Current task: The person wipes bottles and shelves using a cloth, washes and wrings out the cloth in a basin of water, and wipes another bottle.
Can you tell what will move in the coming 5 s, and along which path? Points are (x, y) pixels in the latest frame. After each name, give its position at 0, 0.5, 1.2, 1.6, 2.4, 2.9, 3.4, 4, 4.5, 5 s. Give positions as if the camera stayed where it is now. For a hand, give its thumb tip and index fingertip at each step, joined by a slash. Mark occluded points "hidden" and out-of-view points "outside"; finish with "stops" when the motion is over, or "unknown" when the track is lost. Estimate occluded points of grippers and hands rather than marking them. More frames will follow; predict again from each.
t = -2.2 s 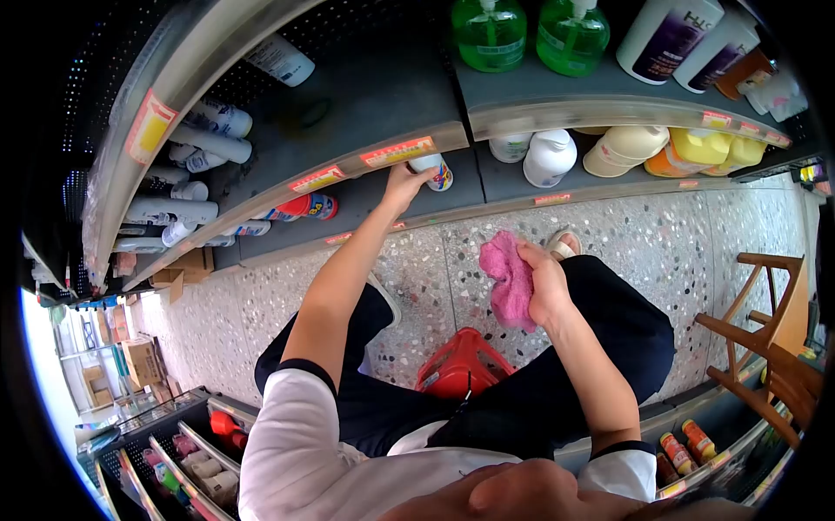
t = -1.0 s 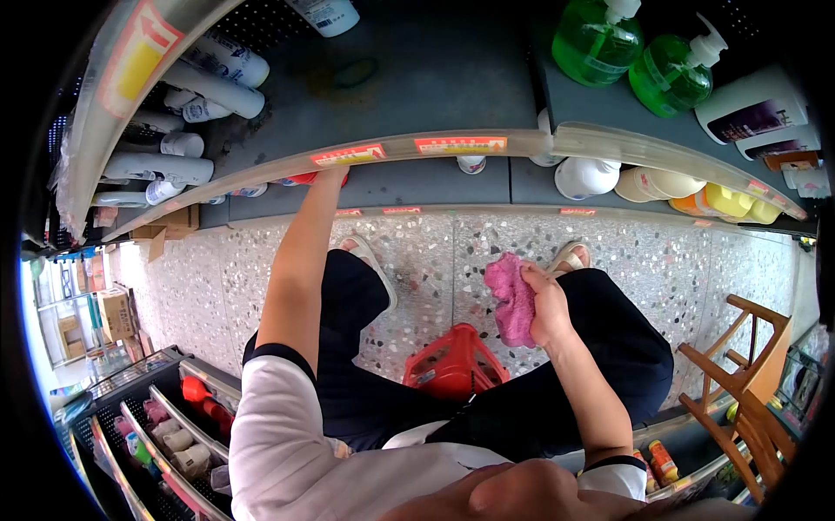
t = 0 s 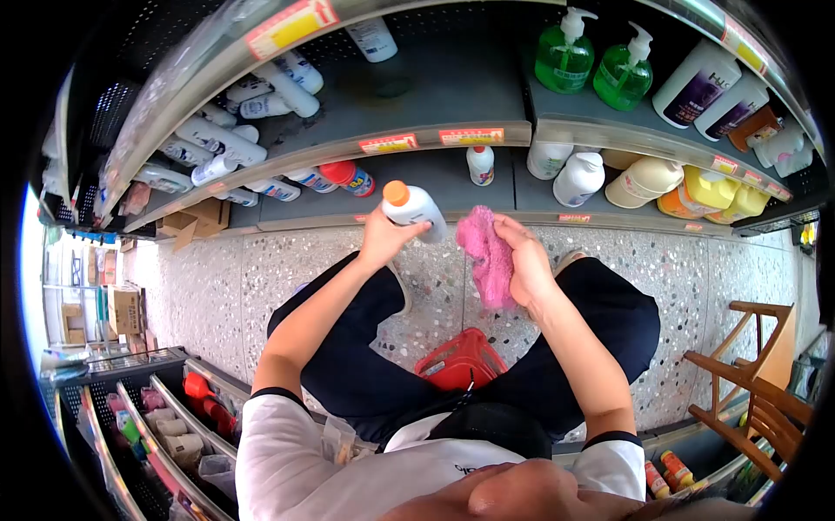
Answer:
pink cloth: (487, 254) (449, 208) (473, 198) (451, 197) (438, 226) (443, 244) (420, 210) (411, 196) (438, 226) (421, 219)
tall white bottle with orange cap: (415, 212) (431, 241) (444, 221) (415, 224) (419, 246) (421, 249) (411, 240) (406, 245) (412, 244) (401, 232)
left hand: (427, 227)/(416, 203) (444, 262)/(430, 232) (454, 246)/(436, 212) (437, 238)/(418, 203) (435, 258)/(421, 220) (436, 272)/(431, 229) (435, 249)/(418, 209) (422, 250)/(413, 213) (426, 260)/(416, 220) (419, 239)/(398, 204)
right hand: (498, 224)/(481, 216) (466, 256)/(452, 237) (474, 180)/(468, 171) (468, 195)/(462, 180) (440, 197)/(432, 191) (437, 206)/(426, 202) (420, 243)/(402, 226) (421, 212)/(412, 201) (434, 200)/(427, 194) (420, 212)/(419, 193)

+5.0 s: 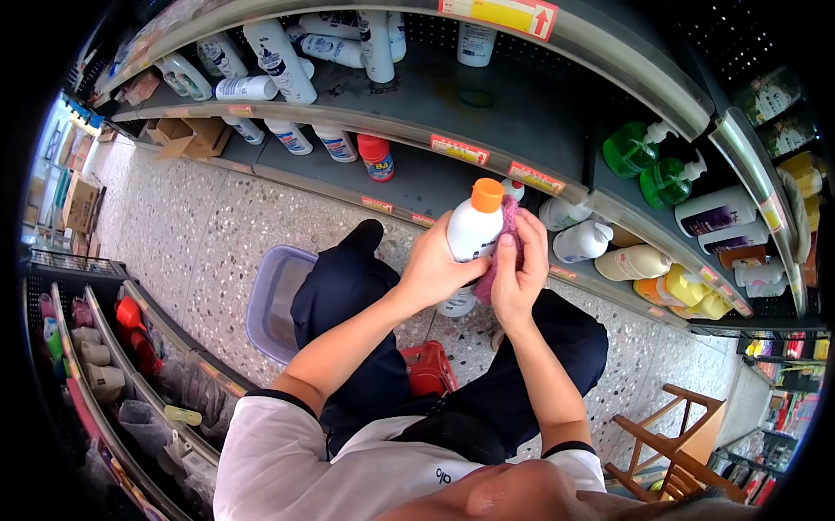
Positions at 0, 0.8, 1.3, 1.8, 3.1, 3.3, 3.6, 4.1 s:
pink cloth: (504, 242) (525, 253) (519, 271) (521, 261) (516, 284) (515, 285) (519, 237) (540, 253)
tall white bottle with orange cap: (471, 245) (495, 266) (495, 251) (487, 249) (490, 251) (492, 249) (479, 249) (491, 262)
left hand: (489, 258)/(476, 217) (485, 290)/(488, 236) (499, 289)/(490, 206) (498, 283)/(485, 203) (499, 287)/(483, 211) (504, 285)/(486, 211) (500, 276)/(477, 204) (475, 248)/(484, 204)
right hand: (506, 236)/(511, 219) (526, 246)/(528, 222) (527, 246)/(527, 220) (528, 255)/(531, 233) (533, 245)/(528, 232) (533, 247)/(531, 232) (503, 260)/(512, 242) (528, 249)/(541, 225)

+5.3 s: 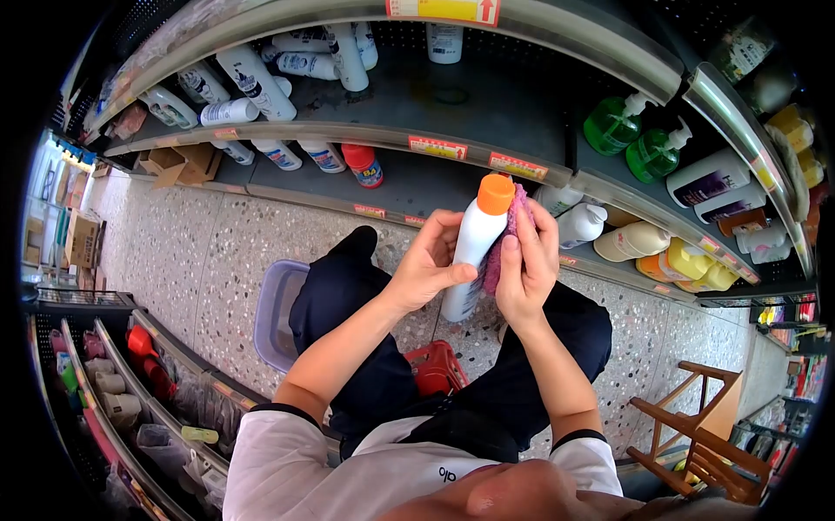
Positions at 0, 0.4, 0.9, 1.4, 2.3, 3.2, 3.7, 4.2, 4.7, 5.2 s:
pink cloth: (509, 237) (500, 224) (504, 216) (512, 215) (447, 234) (485, 208) (477, 204) (434, 257) (429, 288) (442, 260)
tall white bottle with orange cap: (475, 249) (467, 243) (470, 243) (466, 246) (422, 226) (449, 242) (440, 238) (393, 217) (372, 213) (412, 219)
left hand: (476, 272)/(469, 217) (476, 260)/(466, 213) (477, 258)/(465, 213) (456, 234)/(464, 205) (395, 204)/(416, 182) (426, 214)/(455, 193) (412, 200)/(446, 187) (341, 182)/(396, 165) (318, 179)/(374, 157) (363, 184)/(416, 172)
right hand: (508, 237)/(515, 204) (485, 249)/(484, 223) (499, 236)/(501, 211) (509, 230)/(512, 205) (445, 266)/(425, 248) (482, 234)/(466, 209) (474, 228)/(465, 203) (438, 281)/(420, 263) (440, 317)/(415, 307) (450, 286)/(424, 272)

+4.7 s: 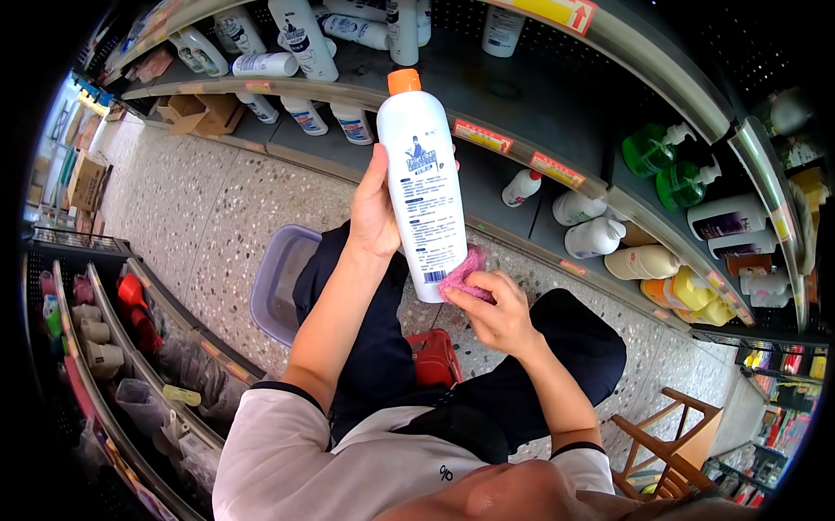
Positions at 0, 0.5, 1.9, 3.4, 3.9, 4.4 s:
pink cloth: (465, 275) (484, 249) (466, 257) (519, 266) (500, 268) (505, 257)
tall white bottle with orange cap: (423, 189) (461, 202) (448, 188) (453, 200) (447, 195) (474, 210)
left hand: (373, 143)/(433, 133) (419, 157)/(470, 156) (430, 155)/(445, 148) (401, 146)/(459, 139) (394, 149)/(457, 137) (435, 168)/(483, 163)
right hand: (469, 306)/(449, 292) (486, 276)/(467, 258) (465, 294)/(440, 277) (551, 256)/(539, 220) (491, 280)/(498, 243) (496, 258)/(500, 237)

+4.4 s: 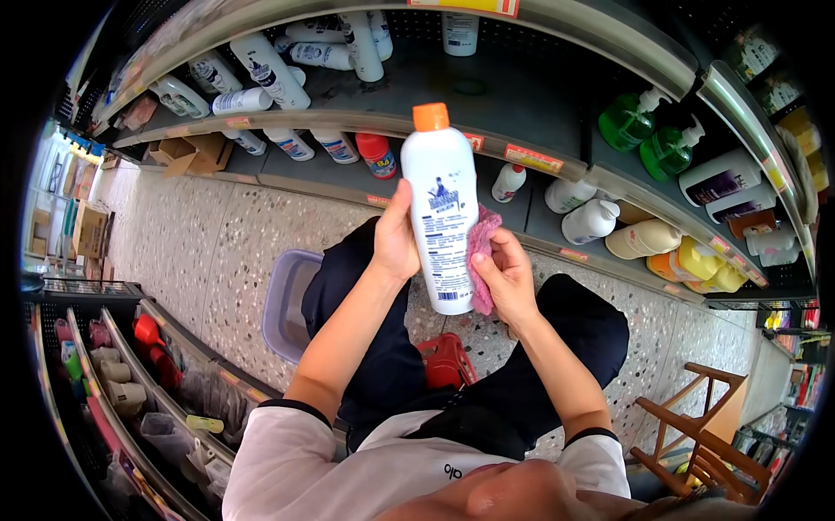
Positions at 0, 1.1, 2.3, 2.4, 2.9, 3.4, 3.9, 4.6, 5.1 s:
pink cloth: (483, 254) (491, 208) (447, 323) (449, 320) (485, 260) (491, 226) (472, 221) (514, 171) (494, 205)
tall white bottle with orange cap: (442, 212) (453, 224) (409, 215) (411, 212) (430, 189) (417, 187) (453, 204) (471, 230) (459, 225)
left hand: (396, 178)/(446, 165) (415, 194)/(448, 185) (354, 178)/(394, 161) (352, 176)/(395, 152) (397, 163)/(426, 149) (364, 164)/(432, 150) (406, 182)/(461, 179) (435, 198)/(482, 195) (409, 187)/(459, 188)
right hand: (473, 256)/(475, 234) (482, 218)/(493, 193) (452, 260)/(425, 268) (457, 256)/(431, 263) (492, 233)/(480, 221) (460, 275)/(459, 253) (445, 267)/(439, 236) (486, 206)/(512, 161) (480, 220)/(499, 184)

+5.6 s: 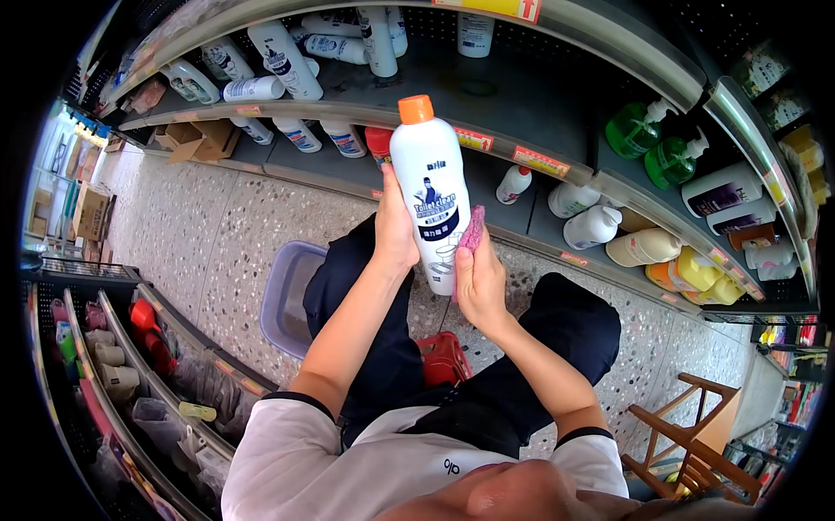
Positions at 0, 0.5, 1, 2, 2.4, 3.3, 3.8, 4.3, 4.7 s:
pink cloth: (472, 231) (451, 309) (486, 300) (524, 265) (533, 266) (518, 264) (499, 256) (491, 246) (494, 242)
tall white bottle with orange cap: (432, 198) (438, 212) (464, 233) (467, 206) (480, 171) (483, 170) (476, 166) stops
red and blue bottle with wide red cap: (380, 146) (380, 146) (380, 146) (380, 146) (380, 146) (380, 146) (388, 152) (386, 152) (404, 171)
left hand: (381, 166)/(434, 160) (369, 179)/(429, 168) (446, 239)/(444, 200) (460, 219)/(461, 198) (472, 172)/(471, 156) (474, 175)/(474, 159) (399, 162)/(363, 153) (402, 150)/(376, 139) (417, 185)/(399, 161)
right hand: (462, 247)/(479, 215) (464, 251)/(442, 255) (493, 244)/(484, 255) (522, 269)/(530, 276) (530, 274)/(539, 276) (514, 273)/(523, 271) (496, 264)/(505, 264) (490, 255)/(500, 252) (494, 247)/(502, 248)

